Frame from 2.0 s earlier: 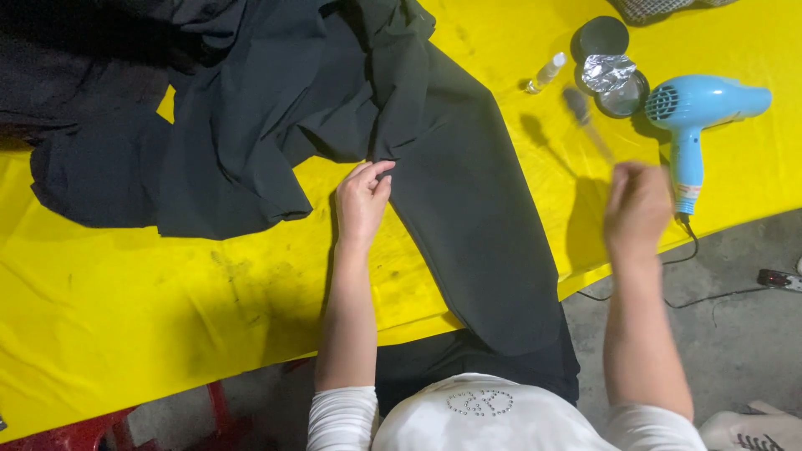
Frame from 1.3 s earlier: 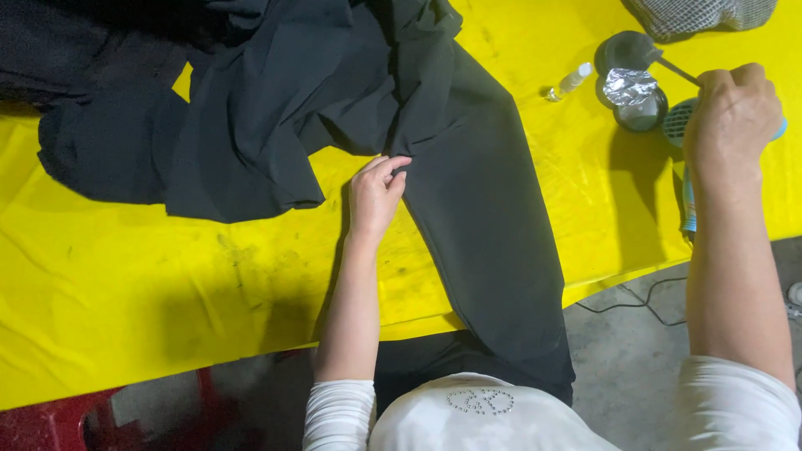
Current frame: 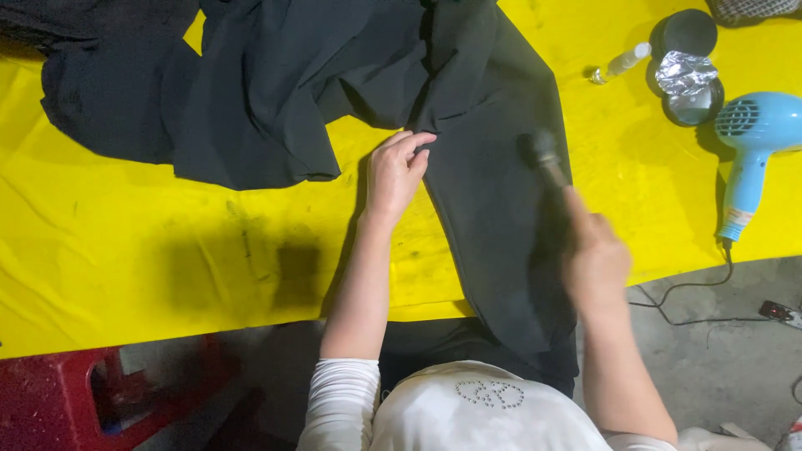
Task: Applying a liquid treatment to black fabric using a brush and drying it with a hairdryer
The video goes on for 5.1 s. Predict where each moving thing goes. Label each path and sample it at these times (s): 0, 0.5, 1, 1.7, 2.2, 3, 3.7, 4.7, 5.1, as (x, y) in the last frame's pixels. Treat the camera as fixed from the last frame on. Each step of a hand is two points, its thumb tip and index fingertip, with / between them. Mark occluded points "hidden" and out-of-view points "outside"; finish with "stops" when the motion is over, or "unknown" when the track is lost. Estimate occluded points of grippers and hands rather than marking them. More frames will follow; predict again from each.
stick brush with dark padded head: (555, 173) (567, 152) (561, 165) (496, 211) (497, 188) (566, 155) (481, 181) (557, 187) (573, 194)
left hand: (427, 152)/(432, 136) (426, 153)/(433, 138) (430, 150)/(435, 136) (441, 145)/(448, 124) (440, 145)/(445, 126) (439, 144)/(441, 124) (435, 143)/(438, 124) stops
right hand: (582, 227)/(566, 193) (595, 214)/(580, 171) (586, 226)/(571, 189) (537, 255)/(513, 228) (529, 238)/(508, 203) (587, 218)/(579, 174) (513, 232)/(493, 199) (581, 240)/(567, 210) (593, 250)/(576, 217)

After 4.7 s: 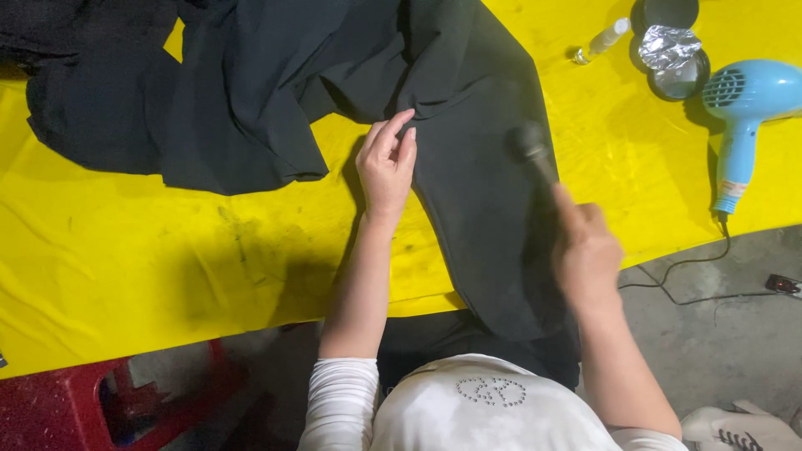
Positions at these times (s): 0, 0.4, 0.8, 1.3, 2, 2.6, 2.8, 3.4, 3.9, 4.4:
stick brush with dark padded head: (544, 170) (560, 177) (560, 166) (556, 150) (496, 156) (503, 158) (544, 134) (470, 190) (483, 187) (532, 157)
right hand: (571, 222)/(556, 193) (584, 232)/(565, 200) (587, 220)/(572, 186) (584, 203)/(570, 169) (529, 208)/(509, 173) (533, 205)/(514, 176) (567, 193)/(555, 160) (509, 239)/(484, 208) (521, 233)/(498, 203) (563, 210)/(545, 177)

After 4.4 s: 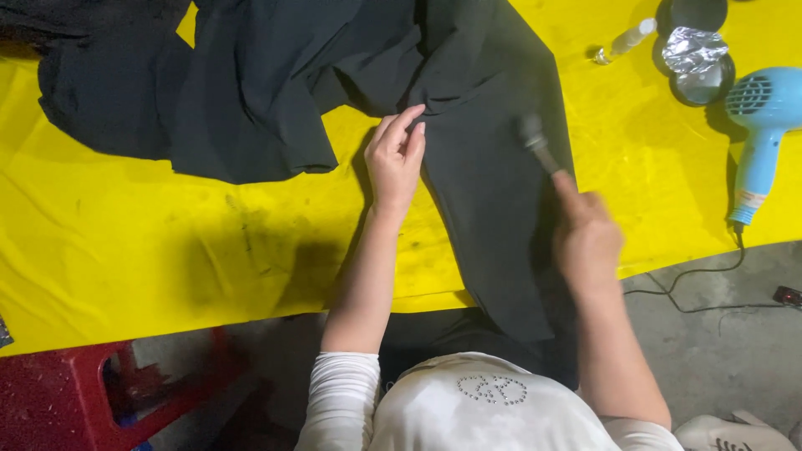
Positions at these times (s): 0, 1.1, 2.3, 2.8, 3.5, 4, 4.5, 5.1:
stick brush with dark padded head: (545, 158) (575, 133) (464, 184) (483, 167) (576, 140) (548, 175) (568, 168) (612, 136)
right hand: (574, 213)/(557, 179) (596, 187)/(586, 150) (499, 230)/(475, 202) (515, 214)/(494, 184) (598, 189)/(588, 157) (576, 228)/(559, 196) (589, 223)/(576, 191) (629, 189)/(615, 156)

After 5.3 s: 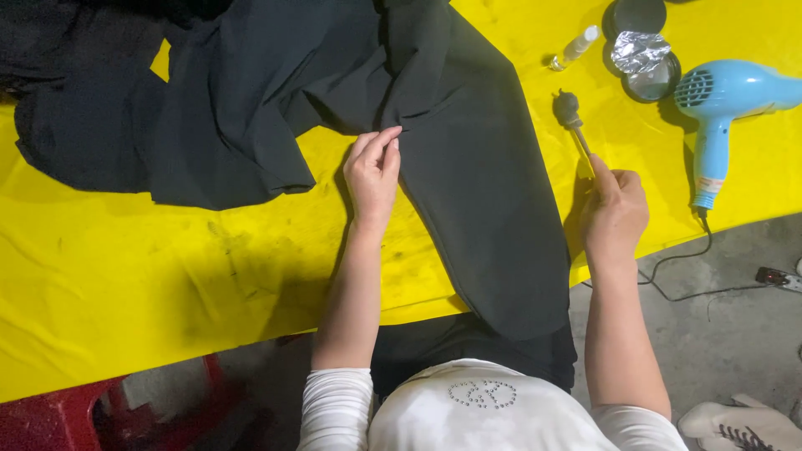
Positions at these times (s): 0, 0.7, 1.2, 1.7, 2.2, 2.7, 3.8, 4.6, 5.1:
small clear spray bottle with white top: (574, 49) (576, 46) (531, 142) (513, 175) (538, 176) hidden (504, 143) (572, 60) (579, 57)
right hand: (600, 182)/(587, 158) (575, 42)/(601, 4) (542, 134)/(530, 78) (525, 181)/(509, 127) (525, 200)/(505, 184) (530, 145)/(504, 112) (503, 161)/(503, 110) (562, 64)/(581, 35) (464, 221)/(445, 234)

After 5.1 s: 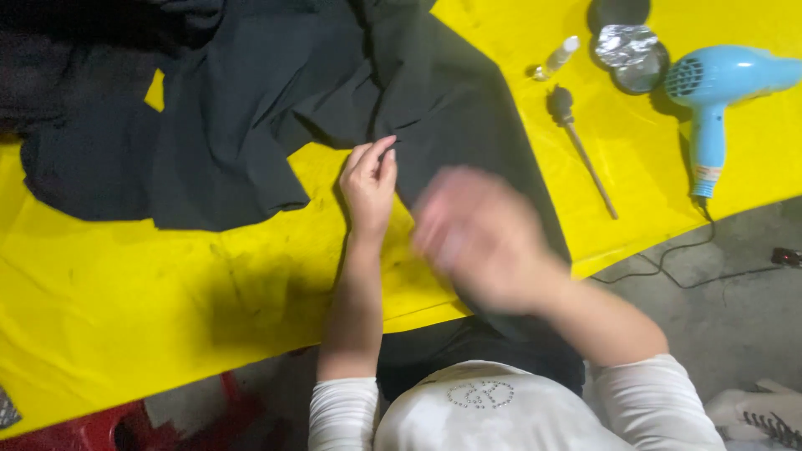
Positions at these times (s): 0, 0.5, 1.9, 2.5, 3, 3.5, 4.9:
stick brush with dark padded head: (580, 149) (580, 149) (580, 149) (584, 139) (675, 69) (641, 26) (466, 212)
right hand: (443, 238)/(429, 250) (425, 424)/(393, 412) (448, 228)/(439, 213) (601, 164)/(603, 164) (676, 126)/(683, 96) (643, 74)/(637, 47) (503, 245)/(492, 227)

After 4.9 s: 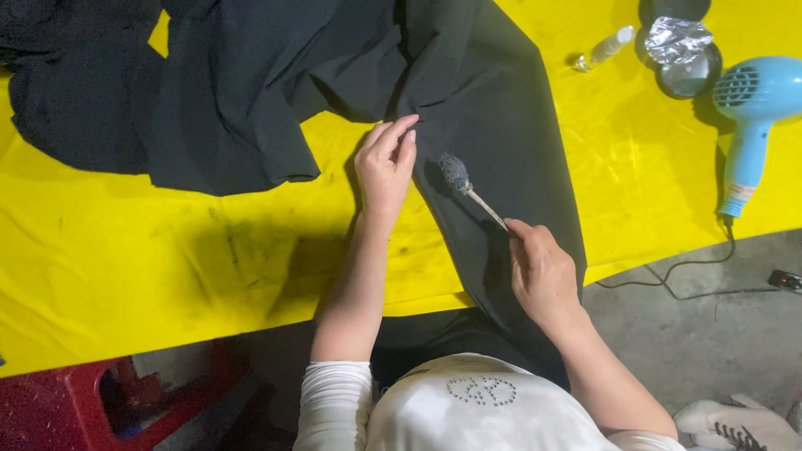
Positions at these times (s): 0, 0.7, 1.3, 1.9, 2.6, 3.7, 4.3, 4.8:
stick brush with dark padded head: (482, 204) (503, 193) (503, 193) (555, 145) (635, 154) (633, 157) (633, 157) hidden
small clear spray bottle with white top: (604, 49) (604, 49) (604, 49) (604, 49) (604, 49) (532, 163) (583, 160) (602, 91)
right hand: (517, 243)/(508, 223) (539, 235)/(525, 214) (538, 236)/(523, 214) (577, 201)/(567, 173) (640, 197)/(650, 177) (544, 154)/(531, 90) (563, 163)/(606, 107) (581, 94)/(600, 63)

